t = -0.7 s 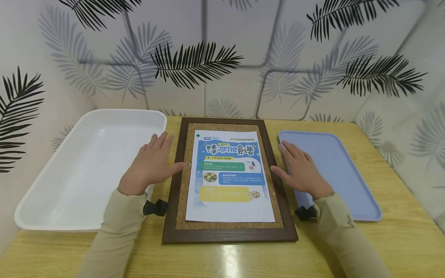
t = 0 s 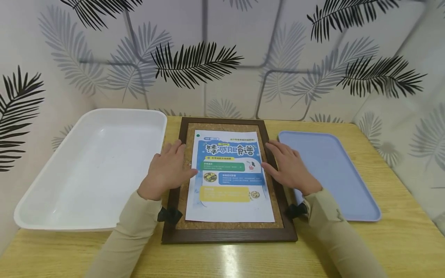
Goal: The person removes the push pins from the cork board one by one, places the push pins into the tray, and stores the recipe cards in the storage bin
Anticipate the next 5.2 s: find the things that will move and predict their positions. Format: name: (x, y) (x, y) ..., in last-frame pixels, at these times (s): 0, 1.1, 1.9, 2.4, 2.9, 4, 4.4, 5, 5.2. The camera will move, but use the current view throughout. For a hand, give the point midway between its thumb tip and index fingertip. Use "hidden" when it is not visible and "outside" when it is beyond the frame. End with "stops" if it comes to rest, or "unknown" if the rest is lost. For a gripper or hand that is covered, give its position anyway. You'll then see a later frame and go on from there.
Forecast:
left hand: (194, 156) (205, 171) (205, 171) unknown
right hand: (263, 152) (246, 150) (225, 149) (214, 147) (206, 142) (201, 137) stops

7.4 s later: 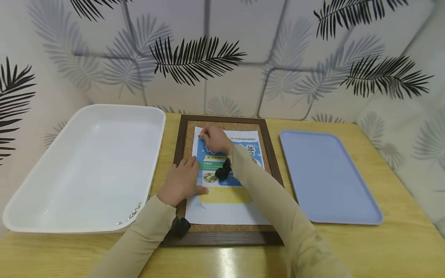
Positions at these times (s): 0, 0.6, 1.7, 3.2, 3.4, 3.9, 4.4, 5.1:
green push pin: (200, 136) (213, 140) (277, 153) (297, 160) (295, 161) hidden hidden hidden
right hand: (204, 136) (216, 140) (275, 152) (294, 158) (290, 157) (277, 159) (267, 162) (262, 162)

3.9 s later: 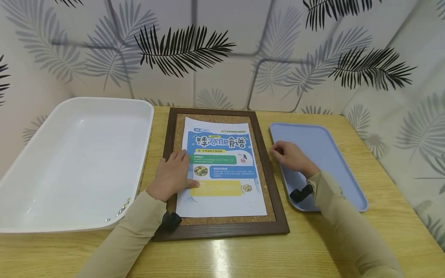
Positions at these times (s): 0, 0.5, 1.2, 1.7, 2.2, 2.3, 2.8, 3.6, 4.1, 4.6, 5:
colorful paper recipe card: (219, 165) (219, 165) (219, 165) (220, 165) (220, 164) (220, 164) (220, 163) (228, 154) (226, 157) stops
left hand: (197, 167) (197, 166) (197, 167) (197, 167) (197, 167) (197, 167) (197, 167) (189, 144) (195, 150) (193, 152) (192, 153)
right hand: (267, 152) (258, 155) (253, 155) (252, 153) (249, 155) (248, 155) (249, 155) (255, 147) (255, 150) (253, 152) (253, 153)

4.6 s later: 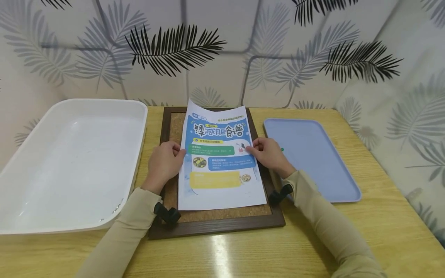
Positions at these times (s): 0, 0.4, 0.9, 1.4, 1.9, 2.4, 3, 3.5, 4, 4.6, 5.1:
colorful paper recipe card: (219, 156) (219, 156) (210, 155) (186, 157) (162, 156) (139, 153) (114, 151) (100, 152) (90, 155) (79, 153) (79, 156)
left hand: (187, 150) (186, 151) (173, 148) (146, 153) (122, 152) (100, 151) (81, 147) (69, 145) (59, 146) (46, 144) (43, 145)
right hand: (248, 149) (248, 150) (242, 148) (222, 148) (204, 146) (183, 141) (163, 141) (150, 146) (140, 150) (133, 149) (131, 149)

